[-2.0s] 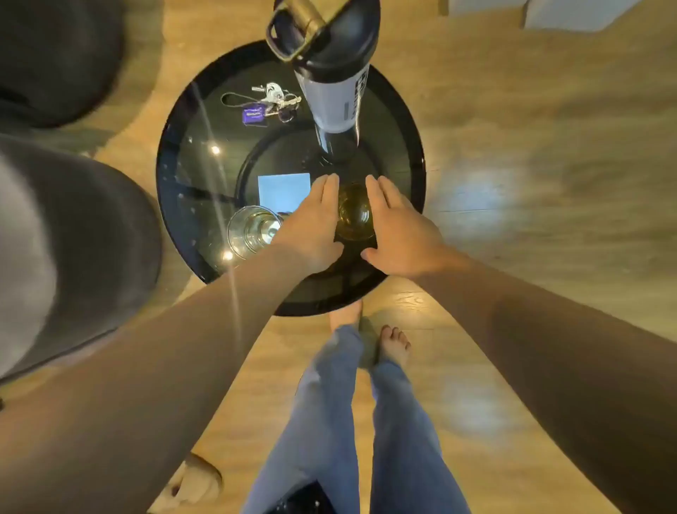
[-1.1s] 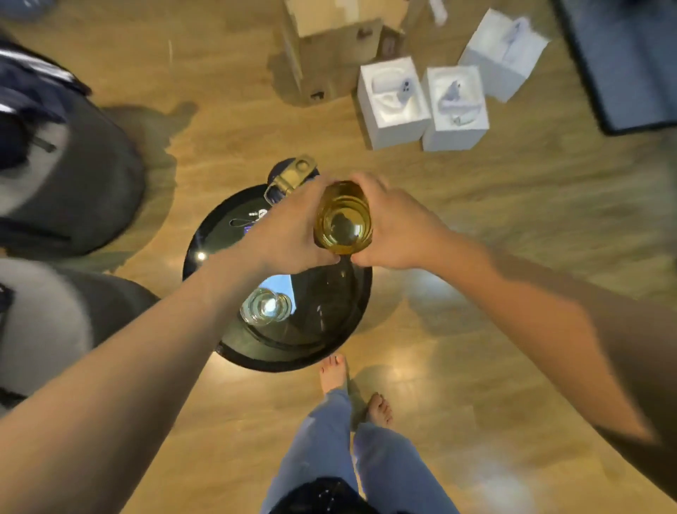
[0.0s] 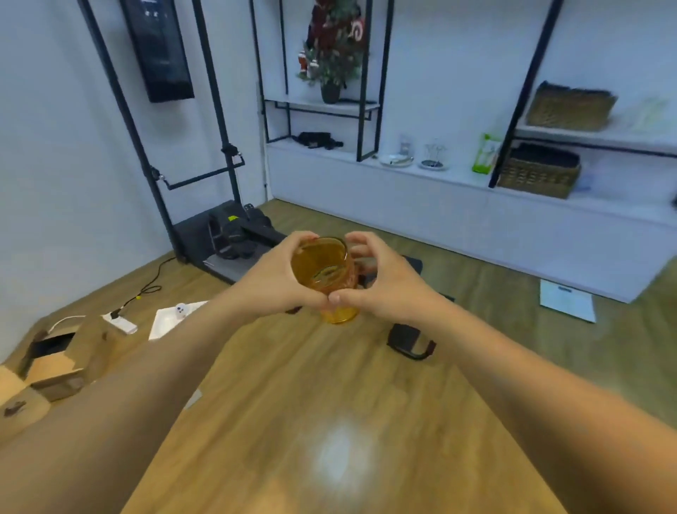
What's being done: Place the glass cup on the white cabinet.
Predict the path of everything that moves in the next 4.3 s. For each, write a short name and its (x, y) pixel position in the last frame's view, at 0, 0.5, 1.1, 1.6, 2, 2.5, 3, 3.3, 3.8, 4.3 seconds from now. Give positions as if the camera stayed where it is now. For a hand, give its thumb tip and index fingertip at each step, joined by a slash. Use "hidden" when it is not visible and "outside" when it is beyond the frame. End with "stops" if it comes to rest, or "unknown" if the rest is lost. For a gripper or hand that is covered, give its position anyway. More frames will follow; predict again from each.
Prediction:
amber glass cup with brown sleeve: (327, 278) (493, 182) (536, 146) (535, 145) (515, 127) (466, 122) (441, 118) (439, 119) (430, 128) (431, 135)
left hand: (341, 302)/(327, 236) (503, 178)/(484, 183) (526, 138)/(530, 149) (533, 153)/(527, 146) (520, 136)/(513, 129) (471, 125)/(461, 121) (446, 121)/(440, 113) (444, 123)/(438, 120) (432, 132)/(429, 126) (427, 136)/(430, 134)
right hand: (324, 296)/(340, 233) (474, 207)/(501, 168) (532, 146)/(543, 136) (531, 142)/(537, 136) (507, 128)/(511, 121) (465, 120)/(459, 113) (438, 119)/(436, 117) (436, 122)/(436, 120) (428, 130)/(427, 127) (428, 139)/(429, 134)

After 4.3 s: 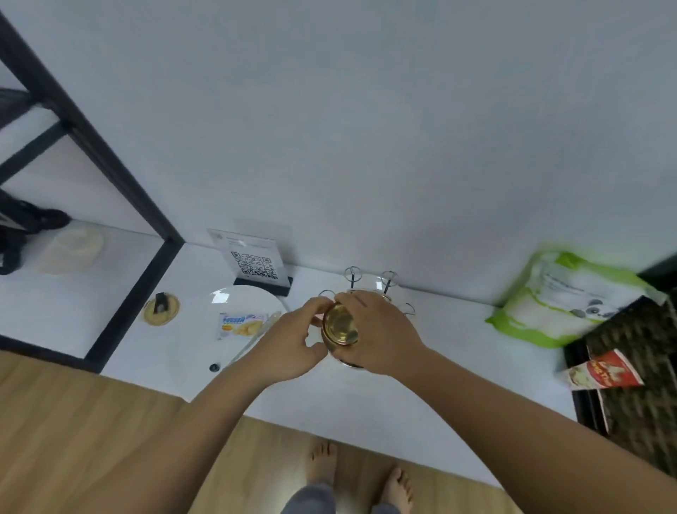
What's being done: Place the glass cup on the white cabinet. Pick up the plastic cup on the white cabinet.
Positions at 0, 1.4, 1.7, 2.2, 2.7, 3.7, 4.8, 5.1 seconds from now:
amber glass cup with brown sleeve: (342, 329) (340, 339) (344, 338) (339, 337) (342, 339) (341, 372) hidden hidden
left hand: (327, 344)/(337, 306) (332, 335)/(338, 320) (335, 332)/(345, 318) (331, 331)/(339, 316) (338, 334)/(344, 323) (506, 281)/(509, 291) unknown
right hand: (331, 349)/(334, 296) (331, 359)/(346, 323) (334, 359)/(350, 322) (337, 358)/(349, 319) (347, 353)/(356, 302) (523, 319)/(540, 293) unknown

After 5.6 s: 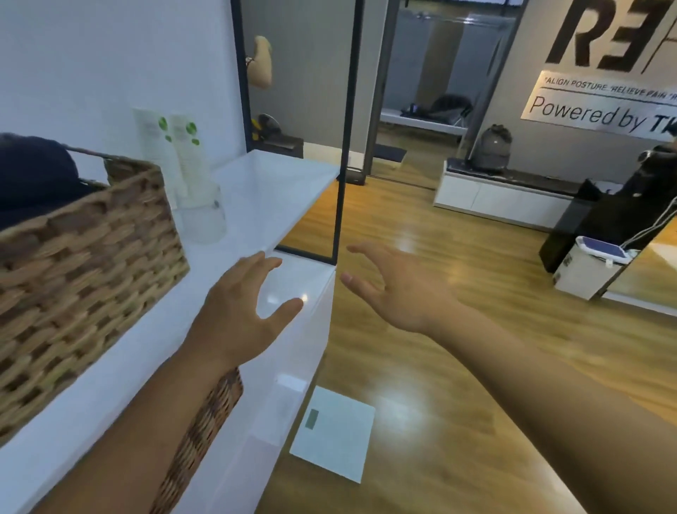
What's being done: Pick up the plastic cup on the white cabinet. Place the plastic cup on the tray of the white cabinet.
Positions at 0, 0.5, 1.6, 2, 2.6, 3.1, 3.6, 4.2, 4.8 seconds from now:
clear plastic cup: (201, 216) (201, 216) (201, 216) (198, 209) (208, 203) (268, 211) (268, 297) hidden hidden
left hand: (298, 298)/(280, 255) (283, 230)/(249, 198) (240, 213)/(165, 189) (226, 211)/(160, 193) (236, 197)/(182, 187) (303, 206)/(255, 194) (311, 275)/(253, 279) unknown
right hand: (342, 272)/(349, 240) (310, 200)/(304, 174) (253, 213)/(241, 184) (216, 233)/(203, 188) (224, 226)/(210, 194) (297, 240)/(265, 198) (321, 327)/(254, 277) unknown

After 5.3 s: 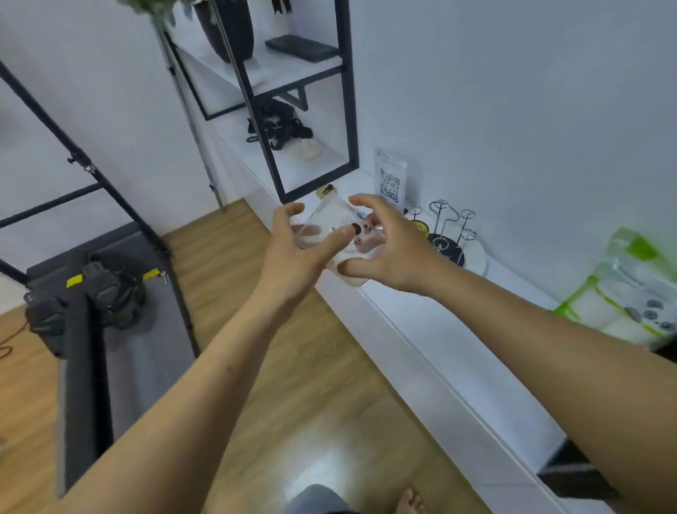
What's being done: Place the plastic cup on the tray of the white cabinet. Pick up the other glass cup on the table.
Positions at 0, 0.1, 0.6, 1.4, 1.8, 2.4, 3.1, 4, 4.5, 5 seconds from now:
clear plastic cup: (338, 235) (358, 217) (462, 144) (466, 207) (462, 215) (463, 215) hidden hidden hidden hidden
left hand: (355, 230)/(310, 203) (372, 205)/(332, 189) (440, 153)/(430, 146) (465, 192)/(468, 191) (450, 204)/(463, 201) (450, 195)/(463, 192) (522, 189)/(536, 186) unknown
right hand: (337, 265)/(348, 197) (356, 241)/(371, 182) (441, 154)/(468, 126) (455, 216)/(478, 189) (446, 225)/(477, 200) (453, 228)/(476, 201) (510, 211)/(538, 202) unknown

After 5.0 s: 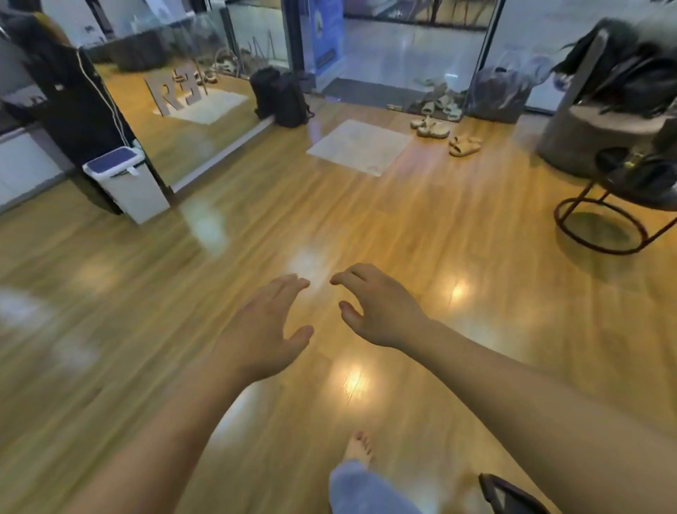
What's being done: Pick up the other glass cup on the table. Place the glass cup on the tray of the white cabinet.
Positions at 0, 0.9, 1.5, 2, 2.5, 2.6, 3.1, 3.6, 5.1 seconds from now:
pale tinted rounded glass cup: hidden (638, 157) (638, 157) (638, 157) (638, 157) (638, 157) (638, 157) (638, 157) outside
left hand: (311, 328)/(307, 283) (488, 105)/(493, 96) (584, 65)/(595, 52) (611, 61)/(623, 48) (646, 47)/(660, 37) (650, 53)/(663, 45) (670, 85)/outside (639, 138)/(663, 140) outside
right hand: (341, 300)/(332, 276) (513, 109)/(515, 101) (609, 71)/(614, 63) (627, 68)/(640, 58) (652, 67)/(668, 59) (659, 73)/(676, 66) (673, 102)/outside (642, 140)/(669, 142) outside

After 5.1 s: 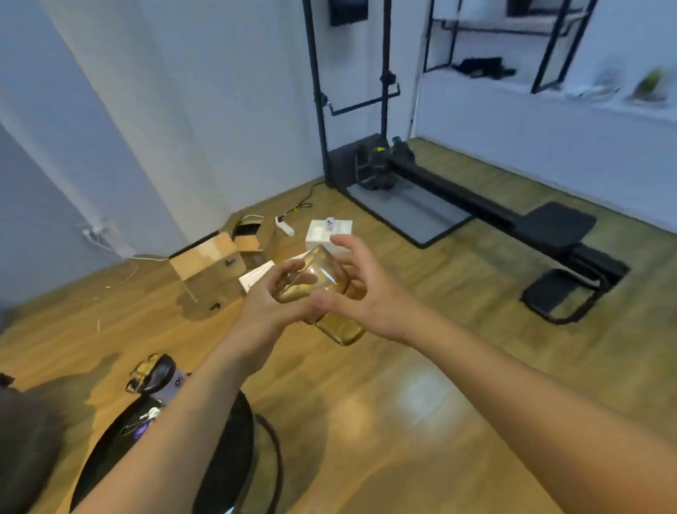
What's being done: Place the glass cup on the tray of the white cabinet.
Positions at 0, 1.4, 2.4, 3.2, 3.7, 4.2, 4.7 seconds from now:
pale tinted rounded glass cup: (326, 294) outside outside outside outside outside outside
left hand: (327, 309)/(315, 262) outside outside outside outside outside outside
right hand: (307, 297)/(326, 237) outside outside outside outside outside outside

